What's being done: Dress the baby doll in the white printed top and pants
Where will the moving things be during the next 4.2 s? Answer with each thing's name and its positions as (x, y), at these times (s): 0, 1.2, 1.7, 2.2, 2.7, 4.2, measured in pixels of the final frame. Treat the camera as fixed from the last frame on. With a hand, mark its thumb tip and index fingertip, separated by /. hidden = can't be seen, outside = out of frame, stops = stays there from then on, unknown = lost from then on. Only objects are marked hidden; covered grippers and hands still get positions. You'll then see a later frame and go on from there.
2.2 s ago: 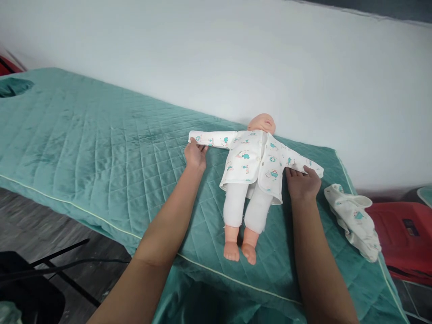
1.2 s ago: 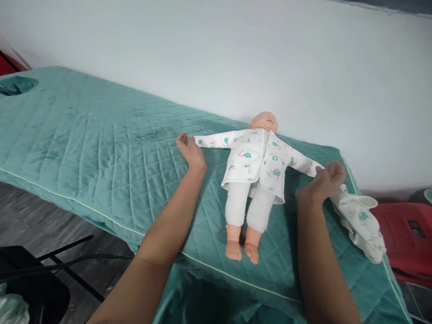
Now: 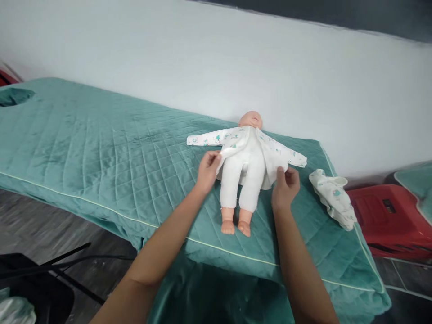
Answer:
white printed baby pants: (334, 197) (317, 205) outside outside hidden hidden
white printed baby top: (250, 144) (252, 166) stops
left hand: (220, 156)/(220, 159) (231, 203)/(231, 204) outside/(291, 256) (190, 285)/(184, 245) unknown
right hand: (281, 169)/(281, 172) (314, 187)/(314, 186) (356, 284)/(296, 220) outside/(289, 296) unknown

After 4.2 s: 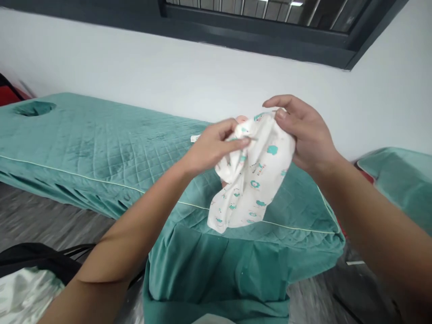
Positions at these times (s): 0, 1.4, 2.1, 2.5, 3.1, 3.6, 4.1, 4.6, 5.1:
white printed baby pants: (255, 171) (229, 187) (234, 198) (231, 201) (232, 189) (239, 189) (238, 180) (232, 170) (227, 167)
left hand: (249, 139)/(239, 140) (234, 167)/(239, 165) (239, 184)/(239, 181) (241, 189)/(243, 189) (248, 172)/(249, 171) (248, 178)/(251, 172) (248, 155)/(246, 156) (235, 145)/(232, 148) (229, 149)/(229, 153)
right hand: (271, 114)/(260, 111) (243, 183)/(235, 179) (244, 191)/(243, 191) (247, 191)/(243, 191) (255, 178)/(253, 175) (255, 172)/(252, 171) (257, 165)/(254, 159) (252, 159)/(253, 154) (234, 146)/(235, 150)

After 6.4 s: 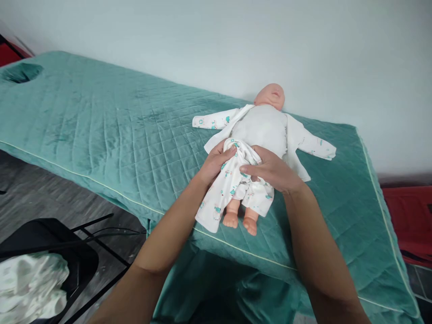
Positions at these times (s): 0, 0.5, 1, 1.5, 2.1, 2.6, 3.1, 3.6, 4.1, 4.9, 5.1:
white printed baby pants: (234, 183) (243, 184) (243, 189) (253, 209) (246, 214) (246, 217) (244, 213) (236, 199) (240, 187) (241, 184) (241, 181)
left hand: (240, 148)/(239, 148) (248, 175)/(250, 156) (238, 162)/(241, 161) (241, 208)/(245, 208) (220, 232)/(222, 230) (220, 225)/(222, 223) (218, 203)/(216, 203) (228, 157)/(227, 159) (222, 157)/(219, 160) (225, 167)/(222, 173) (225, 165)/(222, 169)
right hand: (239, 170)/(238, 159) (252, 154)/(257, 153) (242, 170)/(244, 164) (246, 179)/(243, 177) (248, 187)/(241, 186) (245, 191)/(241, 192) (240, 193)/(242, 190) (238, 189)/(238, 179) (247, 168)/(247, 168) (252, 165)/(253, 161) (252, 166)/(251, 159)

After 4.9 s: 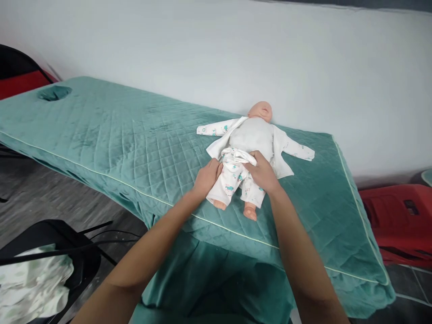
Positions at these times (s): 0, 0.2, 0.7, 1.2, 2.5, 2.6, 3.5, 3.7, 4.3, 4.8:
white printed baby pants: (236, 177) (236, 175) (239, 174) (239, 174) (239, 169) (239, 168) (242, 172) stops
white printed baby top: (252, 140) (252, 140) (253, 135) (250, 136) (246, 123) stops
left hand: (223, 164)/(220, 170) (223, 163)/(220, 167) (223, 132)/(223, 132) (222, 124)/(217, 130) (238, 140)/(235, 145) (236, 135)/(233, 140) (226, 153)/(229, 147) (229, 147)/(227, 145) stops
right hand: (244, 160)/(245, 158) (244, 161)/(244, 156) (247, 150)/(246, 148) (258, 148)/(258, 150) (255, 151)/(257, 153) (254, 154)/(255, 153) (268, 155)/(272, 154) (270, 158)/(272, 156) (267, 154)/(268, 158) (262, 159)/(261, 158)

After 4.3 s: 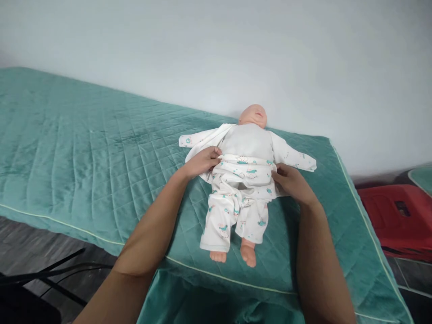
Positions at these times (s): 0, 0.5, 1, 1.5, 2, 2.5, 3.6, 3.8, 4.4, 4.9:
left hand: (223, 163)/(221, 158) (220, 165)/(222, 160) (218, 168)/(218, 164) (218, 167)/(218, 164) (219, 166)/(220, 162) (220, 167)/(225, 166) (217, 149)/(222, 150) (226, 151)/(226, 151) (235, 158)/(228, 158) (233, 140)/(227, 142)
right hand: (269, 172)/(269, 175) (265, 181)/(262, 178) (268, 177)/(266, 174) (269, 172)/(271, 177) (270, 172)/(270, 167) (265, 170)/(260, 162) (268, 165)/(265, 164) (271, 162)/(272, 163) (258, 170)/(266, 169) (266, 143)/(271, 149)

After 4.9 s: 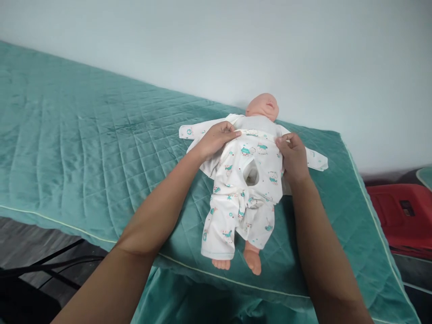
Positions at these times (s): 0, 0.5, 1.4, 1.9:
left hand: (240, 132)/(233, 135) (230, 147)/(227, 145) (229, 148)/(229, 143) unknown
right hand: (277, 137)/(282, 144) (277, 155)/(280, 156) (276, 159)/(274, 157) (274, 157)/(270, 154)

